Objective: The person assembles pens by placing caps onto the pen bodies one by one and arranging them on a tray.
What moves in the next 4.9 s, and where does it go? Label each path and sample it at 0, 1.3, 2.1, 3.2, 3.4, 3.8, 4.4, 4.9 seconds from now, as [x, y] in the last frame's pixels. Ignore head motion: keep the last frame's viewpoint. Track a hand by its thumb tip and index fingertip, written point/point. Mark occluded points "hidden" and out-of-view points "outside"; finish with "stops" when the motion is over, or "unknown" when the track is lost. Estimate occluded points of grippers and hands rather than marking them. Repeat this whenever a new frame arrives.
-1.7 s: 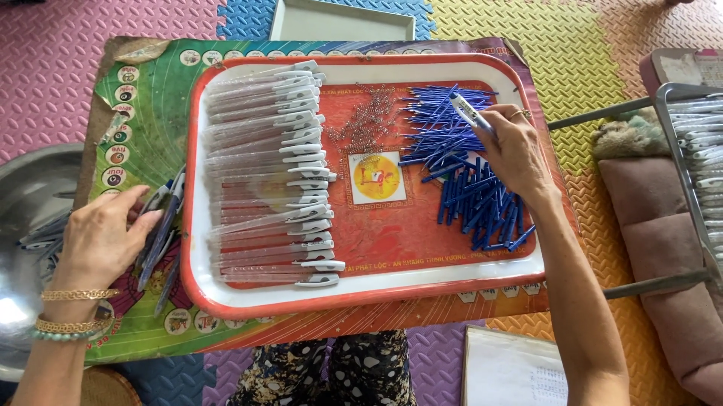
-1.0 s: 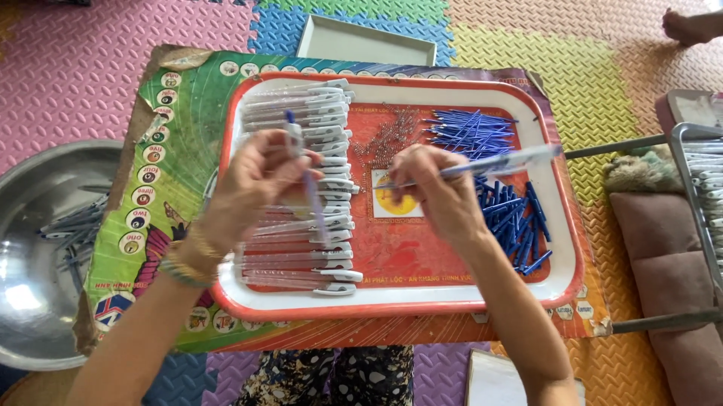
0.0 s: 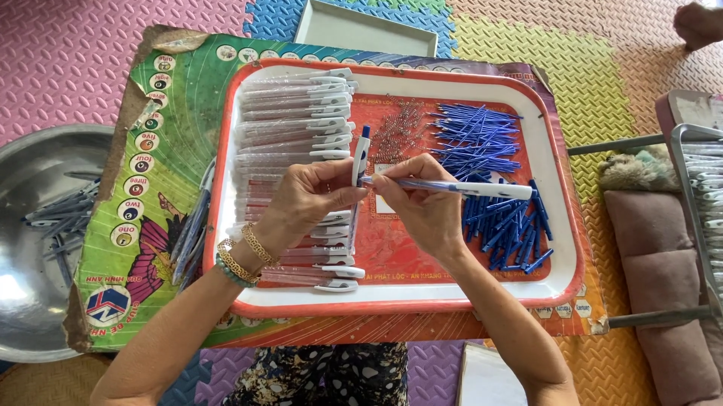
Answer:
blue and white pen with barcode: [452, 187] [432, 133] [551, 170] [512, 112] [512, 117] [492, 141] [379, 148] [396, 145]
clear pen with white clip: [357, 187] [357, 220] [365, 188] [313, 170] [308, 177] stops
left hand: [365, 193]/[367, 161] [371, 221]/[383, 197] [376, 194]/[383, 188] [319, 174]/[323, 167] [311, 197]/[320, 188] [259, 162]/[266, 139] [205, 205]/[197, 187] [190, 218]/[192, 190]
right hand: [375, 181]/[387, 173] [397, 165]/[396, 179] [511, 173]/[493, 168] [482, 127]/[476, 139] [490, 129]/[486, 141] [478, 146]/[472, 144] [376, 167]/[372, 172] [387, 166]/[380, 163]

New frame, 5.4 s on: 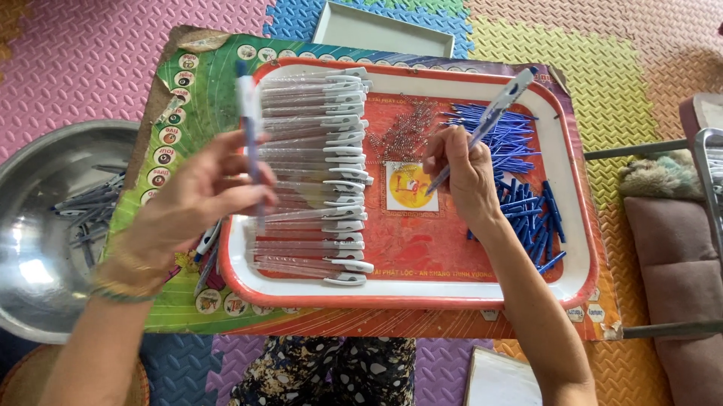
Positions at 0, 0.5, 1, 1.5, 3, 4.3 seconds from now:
blue and white pen with barcode: [482, 129] [494, 152] [481, 159] [471, 168] [463, 135] [461, 180]
clear pen with white clip: [251, 141] [376, 172] [377, 182] [377, 182] [386, 217] [384, 220]
blue pen plunger: [241, 69] [389, 110] [395, 126] [388, 126] hidden hidden
left hand: [259, 188]/[271, 145] [378, 173]/[391, 151] [381, 184]/[395, 156] [384, 187]/[390, 163] [396, 218]/[413, 193] [390, 223]/[414, 207]
right hand: [454, 133]/[428, 161] [422, 158]/[426, 150] [410, 161]/[419, 155] [399, 169]/[411, 164] [433, 158]/[431, 178] [448, 179]/[467, 205]

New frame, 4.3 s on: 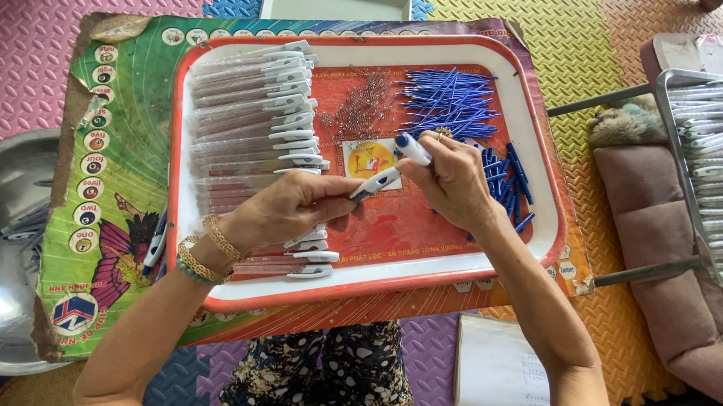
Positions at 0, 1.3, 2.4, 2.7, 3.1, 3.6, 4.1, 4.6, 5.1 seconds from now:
blue and white pen with barcode: [418, 153] [554, 68] [579, 130] [584, 134] [533, 43] [505, 61] [366, 136] [352, 139] [320, 142]
clear pen with white clip: [345, 204] [316, 184] [413, 127] [384, 101] [365, 62] [279, 164] [264, 169] [264, 169] hidden
clear pen with white clip: [158, 235] [158, 235] [158, 235] [158, 235] [158, 235] [158, 235] [158, 235] [154, 232] [129, 144]
blue pen plunger: hidden [498, 119] [532, 174] hidden hidden hidden hidden hidden hidden
left hand: [350, 207]/[375, 186] [322, 188]/[341, 174] [427, 138]/[423, 138] [393, 101]/[385, 104] [371, 86]/[360, 76] [278, 173]/[286, 156] [164, 197]/[153, 167] [160, 208]/[163, 169] [149, 156]/[149, 122]
right hand: [404, 153]/[428, 178] [522, 90]/[518, 133] [553, 151]/[556, 182] [562, 157]/[537, 175] [518, 50]/[470, 74] [489, 66]/[448, 91] [357, 146]/[341, 168] [341, 153]/[325, 169] [320, 165]/[316, 167]

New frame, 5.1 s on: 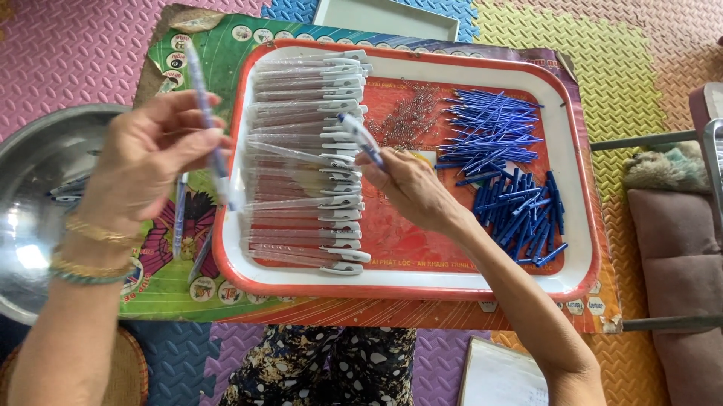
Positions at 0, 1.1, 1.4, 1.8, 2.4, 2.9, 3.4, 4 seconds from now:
blue and white pen with barcode: [368, 147] [460, 105] [535, 123] [493, 158] [490, 183] [528, 137] [605, 72] [512, 116]
clear pen with white clip: [210, 126] [376, 189] [388, 184] [387, 184] [386, 185] [383, 199] [367, 217] [398, 135]
blue pen plunger: hidden hidden [418, 125] [402, 122] [394, 123] [422, 149] [520, 130] hidden
left hand: [214, 140]/[219, 109] [399, 197]/[411, 159] [400, 183]/[413, 157] [398, 187]/[408, 159] [402, 189]/[400, 163] [399, 206]/[410, 176] [384, 220]/[402, 182] [431, 128]/[406, 137]
right hand: [367, 168]/[359, 170] [436, 133]/[428, 169] [521, 126]/[462, 136] [413, 167]/[429, 160] [400, 173]/[416, 170] [461, 138]/[439, 134] [565, 107]/[541, 123] [487, 139]/[462, 140]

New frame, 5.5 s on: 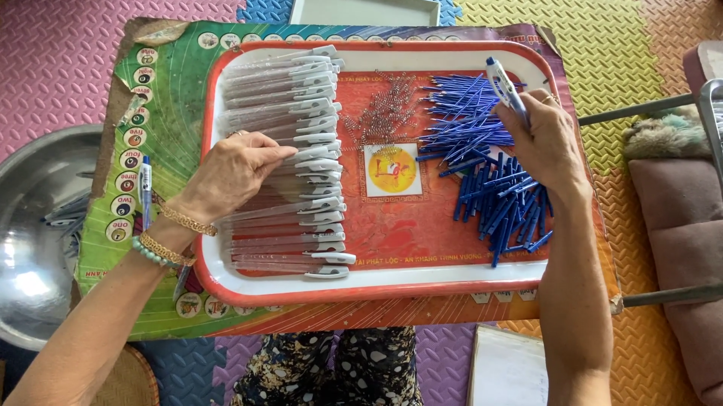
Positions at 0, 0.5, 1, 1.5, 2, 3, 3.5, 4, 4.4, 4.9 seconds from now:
blue and white pen with barcode: [511, 98] [516, 97] [535, 91] [508, 145] [471, 160] [436, 221] [451, 107] [571, 102] [521, 106] [483, 99]
clear pen with white clip: [146, 210] [146, 210] [135, 220] [308, 172] [362, 183] [358, 182] [363, 219] [351, 220] [376, 147] [349, 101]
left hand: [281, 161]/[292, 157] [180, 174]/[166, 140] [151, 216]/[138, 194] [318, 177]/[326, 152] [366, 186]/[382, 155] [369, 183]/[378, 158] [372, 215]/[392, 187] [364, 215]/[383, 191] [378, 150]/[396, 146] [356, 104]/[354, 107]
right hand: [499, 107]/[507, 121] [513, 109]/[516, 94] [514, 106]/[502, 113] [426, 145]/[422, 150] [391, 164]/[401, 154] [383, 179]/[386, 182] [404, 141]/[396, 153] [535, 136]/[536, 165] [480, 125]/[455, 125] [449, 127]/[441, 133]

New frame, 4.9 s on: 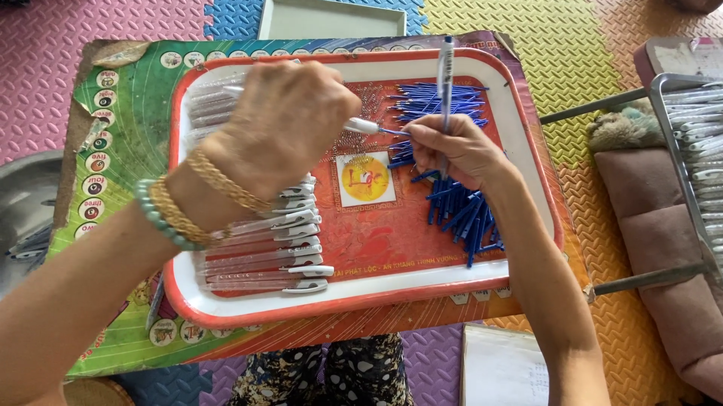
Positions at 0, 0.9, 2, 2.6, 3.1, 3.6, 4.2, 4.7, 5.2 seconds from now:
blue and white pen with barcode: [445, 104] [434, 123] [460, 105] [450, 114] [456, 113] [457, 170] [433, 188] [432, 192] [450, 208]
clear pen with white clip: [311, 113] [244, 130] [250, 131] hidden hidden hidden hidden hidden hidden
clear pen with white clip: [156, 302] [156, 302] [156, 302] [141, 314] [150, 293] [276, 215] [333, 202] stops
left hand: [320, 115]/[319, 118] [257, 138]/[265, 123] [147, 172]/[145, 148] [163, 230]/[164, 195] [149, 314]/[145, 281] [276, 231]/[287, 197] [344, 204]/[348, 176] [348, 206]/[348, 180] [352, 205]/[354, 180]
right hand: [415, 133]/[408, 139] [434, 122]/[423, 116] [456, 114]/[457, 94] [450, 123]/[450, 103] [447, 116]/[446, 109] [379, 169]/[373, 170] [358, 191]/[363, 185] [353, 188]/[360, 186] [365, 179]/[364, 186]

